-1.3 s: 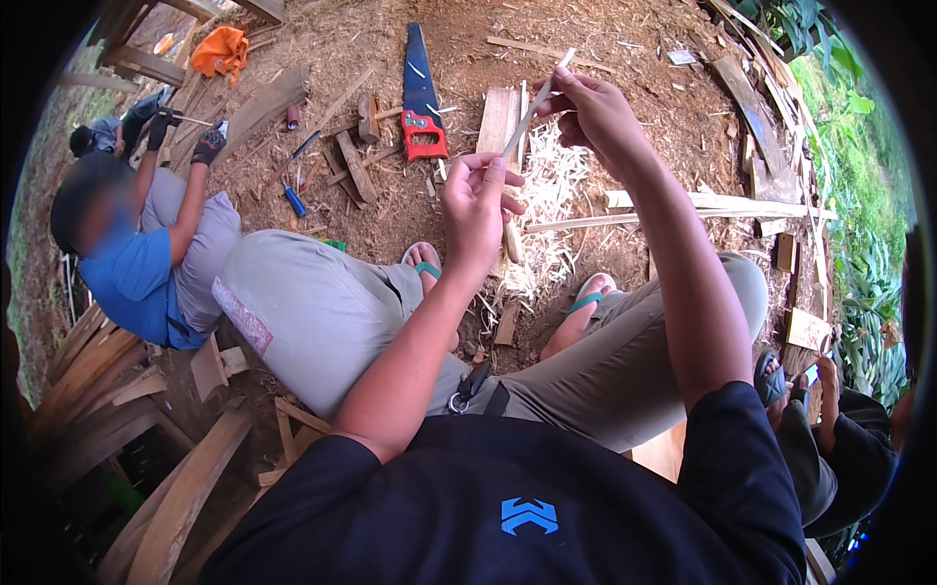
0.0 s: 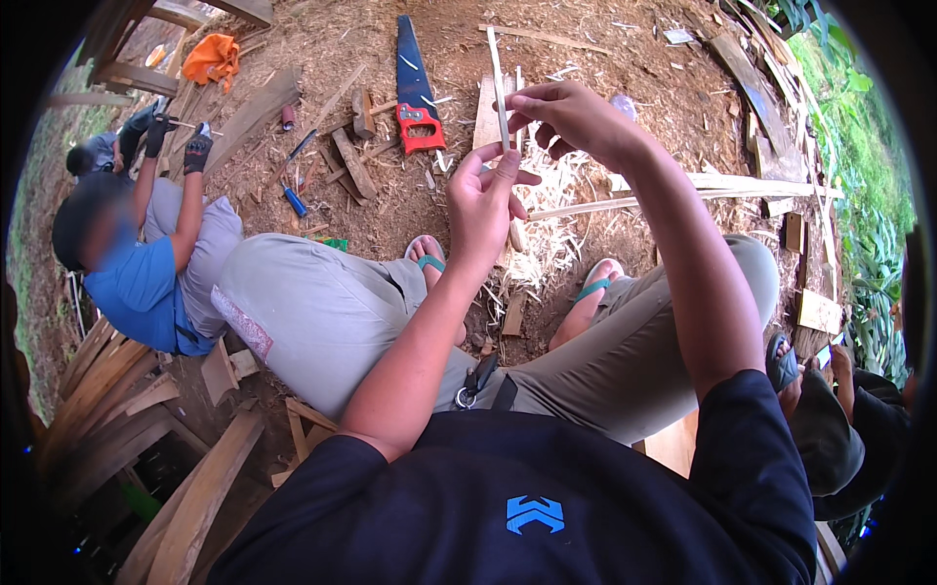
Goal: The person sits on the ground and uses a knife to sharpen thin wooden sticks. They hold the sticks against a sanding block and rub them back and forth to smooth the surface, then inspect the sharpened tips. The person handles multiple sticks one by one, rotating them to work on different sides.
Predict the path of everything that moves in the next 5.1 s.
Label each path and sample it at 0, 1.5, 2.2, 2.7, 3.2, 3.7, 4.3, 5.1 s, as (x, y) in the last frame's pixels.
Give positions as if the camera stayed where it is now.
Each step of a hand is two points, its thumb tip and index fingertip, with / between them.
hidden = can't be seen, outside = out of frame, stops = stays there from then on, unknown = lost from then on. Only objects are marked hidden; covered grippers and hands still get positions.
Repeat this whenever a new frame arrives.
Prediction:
thin pale wooden stick: (499, 88) (564, 85) (534, 87) (521, 95) (511, 97) (494, 101) (571, 61) (564, 42)
left hand: (516, 149)/(517, 150) (502, 150)/(501, 150) (518, 155)/(517, 154) (508, 153)/(521, 165) (517, 156)/(525, 153) (513, 155)/(524, 160) (521, 159)/(535, 172) (512, 159)/(525, 167)
right hand: (508, 101)/(509, 110) (530, 116)/(539, 115) (520, 100)/(526, 130) (505, 133)/(520, 142) (503, 112)/(512, 125) (511, 122)/(511, 129) (561, 63)/(554, 78) (572, 55)/(559, 53)

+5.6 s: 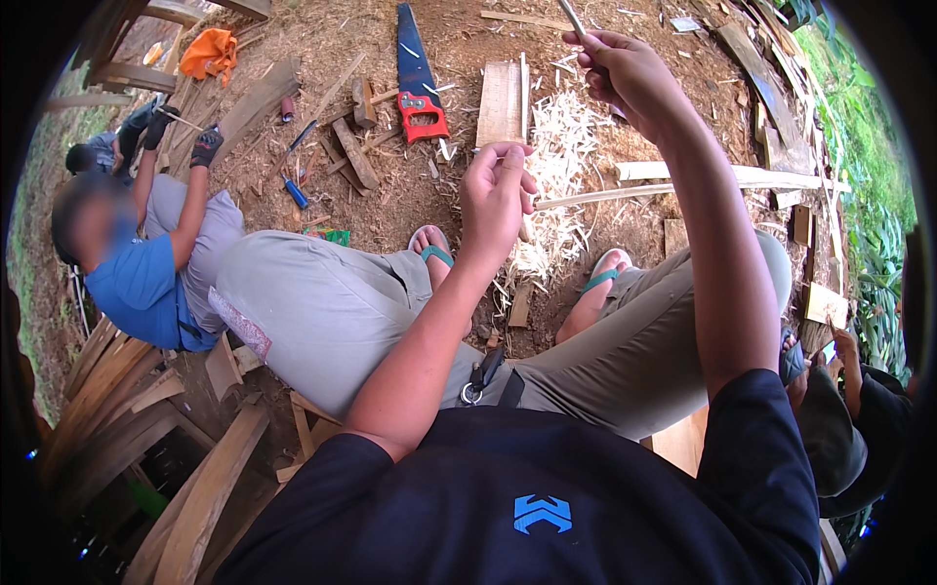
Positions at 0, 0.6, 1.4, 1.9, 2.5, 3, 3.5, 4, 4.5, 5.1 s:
thin pale wooden stick: (577, 28) (566, 39) (479, 79) (398, 125) (403, 116) (448, 102) (419, 106) (427, 97) (406, 108) (411, 111)
thin pale wooden stick: (524, 98) (524, 98) (524, 98) (525, 97) (440, 95) (434, 109) (533, 96) (537, 89) (517, 93) (511, 96)
left hand: (518, 147)/(531, 155) (516, 147)/(531, 154) (496, 136)/(503, 129) (428, 137)/(451, 145) (439, 123)/(455, 118) (455, 115)/(483, 124) (445, 121)/(473, 133) (449, 118)/(470, 139) (435, 124)/(458, 158) (457, 121)/(461, 132)
right hand: (589, 29)/(568, 41) (563, 49)/(560, 54) (505, 149)/(521, 154) (519, 109)/(540, 117) (508, 117)/(502, 111) (484, 176)/(491, 163) (495, 151)/(506, 146) (534, 85)/(532, 100) (546, 73)/(543, 85) (527, 102)/(524, 100)

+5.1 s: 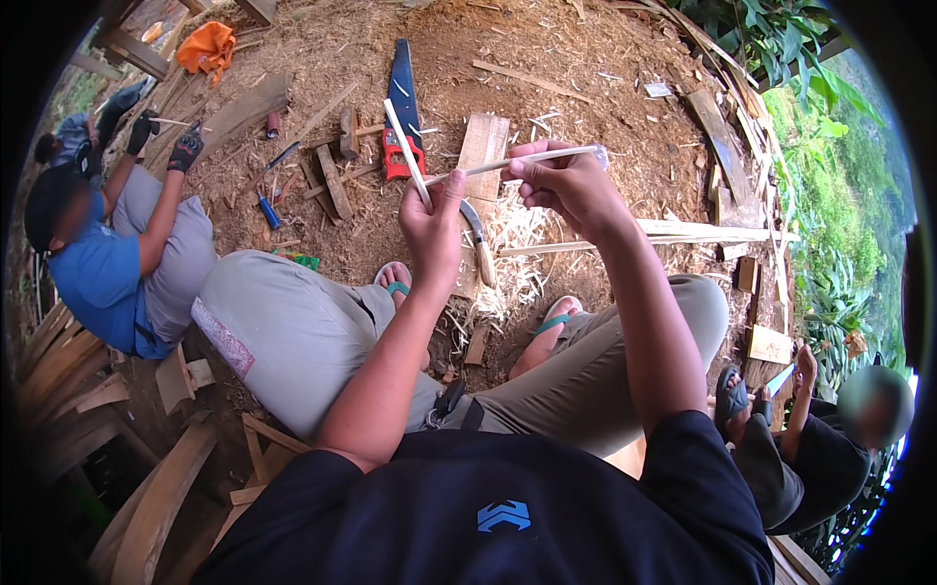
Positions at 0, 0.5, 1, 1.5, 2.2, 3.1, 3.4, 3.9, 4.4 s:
thin pale wooden stick: (408, 155) (397, 151) (424, 154) (410, 154) (431, 153) (460, 181) (467, 181) stops
thin pale wooden stick: (512, 162) (492, 158) (523, 167) (557, 153) (556, 160) (508, 174) (486, 182) (481, 178) (481, 176)
left hand: (450, 171)/(450, 181) (424, 174)/(435, 181) (468, 175)/(461, 185) (441, 173)/(454, 178) (456, 176)/(470, 173) (454, 176)/(481, 175) (464, 178)/(492, 172) (460, 176)/(492, 170) (461, 179)/(487, 159)
right hand: (516, 164)/(512, 160) (557, 129)/(510, 145) (522, 154)/(533, 159) (562, 142)/(533, 148) (558, 147)/(525, 151) (499, 181)/(494, 186) (480, 193)/(481, 183) (475, 193)/(479, 179) (474, 198)/(480, 178)

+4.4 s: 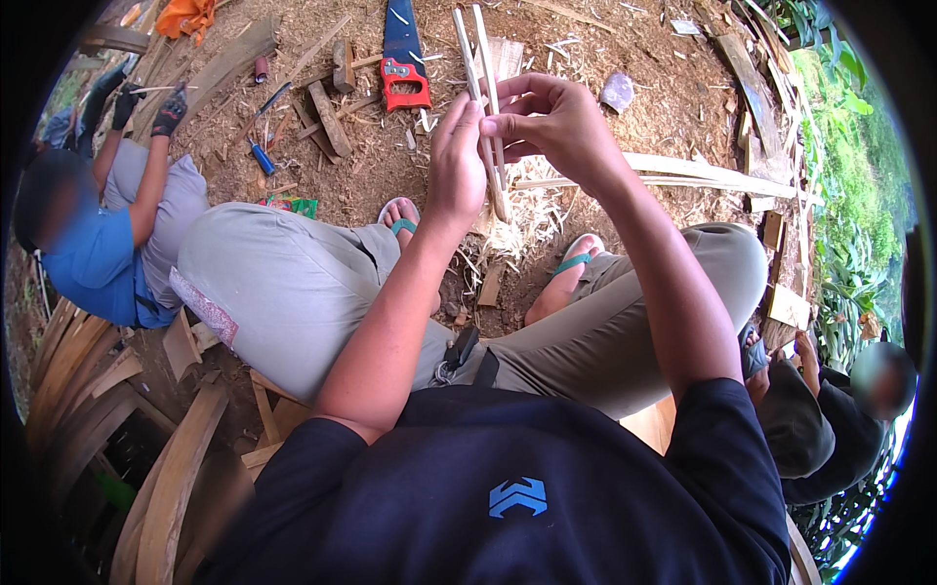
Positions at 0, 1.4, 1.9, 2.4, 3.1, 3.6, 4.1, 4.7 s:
thin pale wooden stick: (477, 99) (539, 71) (539, 61) (548, 55) (548, 53) (613, 91) (597, 81) (591, 79)
thin pale wooden stick: (493, 97) (549, 72) (549, 62) (559, 56) (563, 54) (620, 97) (605, 87) (593, 85)
left hand: (470, 100)/(500, 79) (537, 129)/(542, 135) (540, 134)/(539, 138) (529, 127)/(541, 129) (546, 141)/(548, 135) (530, 125)/(530, 122) (508, 104)/(501, 92) (490, 101)/(481, 91)
right hand: (485, 122)/(492, 100) (539, 77)/(544, 64) (539, 79)/(546, 65) (546, 74)/(556, 61) (542, 78)/(550, 73) (579, 101)/(572, 98) (575, 79)/(579, 77) (574, 74)/(575, 70)

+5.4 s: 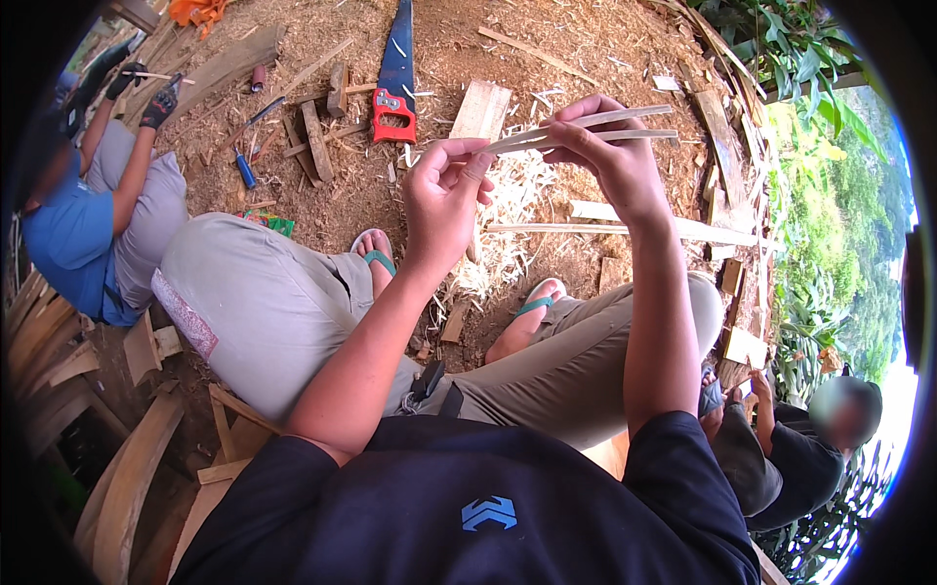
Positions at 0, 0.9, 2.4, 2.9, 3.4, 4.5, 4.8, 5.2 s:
left hand: (487, 154)/(486, 147) (493, 155)/(481, 141) (488, 159)/(465, 139) (488, 161)/(470, 147) (489, 161)/(473, 150) (502, 160)/(488, 143) stops

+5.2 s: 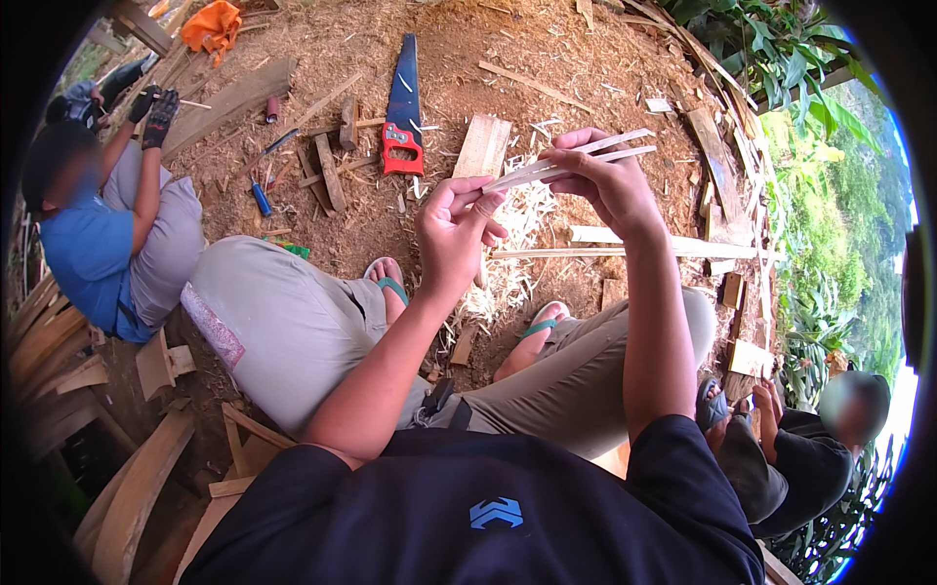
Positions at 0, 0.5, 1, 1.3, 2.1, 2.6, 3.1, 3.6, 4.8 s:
thin pale wooden stick: (567, 155) (564, 157) (562, 156) (562, 157) (565, 163) (567, 153) (568, 162) (570, 165) (514, 207)
thin pale wooden stick: (571, 165) (568, 167) (566, 166) (566, 167) (568, 170) (571, 164) (572, 169) (573, 171) (522, 206)
left hand: (500, 193)/(490, 182) (497, 193)/(484, 184) (495, 190)/(482, 186) (493, 190)/(481, 187) (498, 192)/(482, 186) (496, 192)/(484, 189) (495, 194)/(483, 189) (497, 198)/(484, 192) (530, 215)/(523, 207)
right hand: (560, 151)/(559, 143) (558, 157)/(554, 150) (558, 154)/(554, 150) (556, 154)/(554, 152) (561, 157)/(569, 158) (557, 153)/(559, 148) (557, 154)/(562, 156) (558, 159)/(572, 161) (489, 275)/(491, 264)

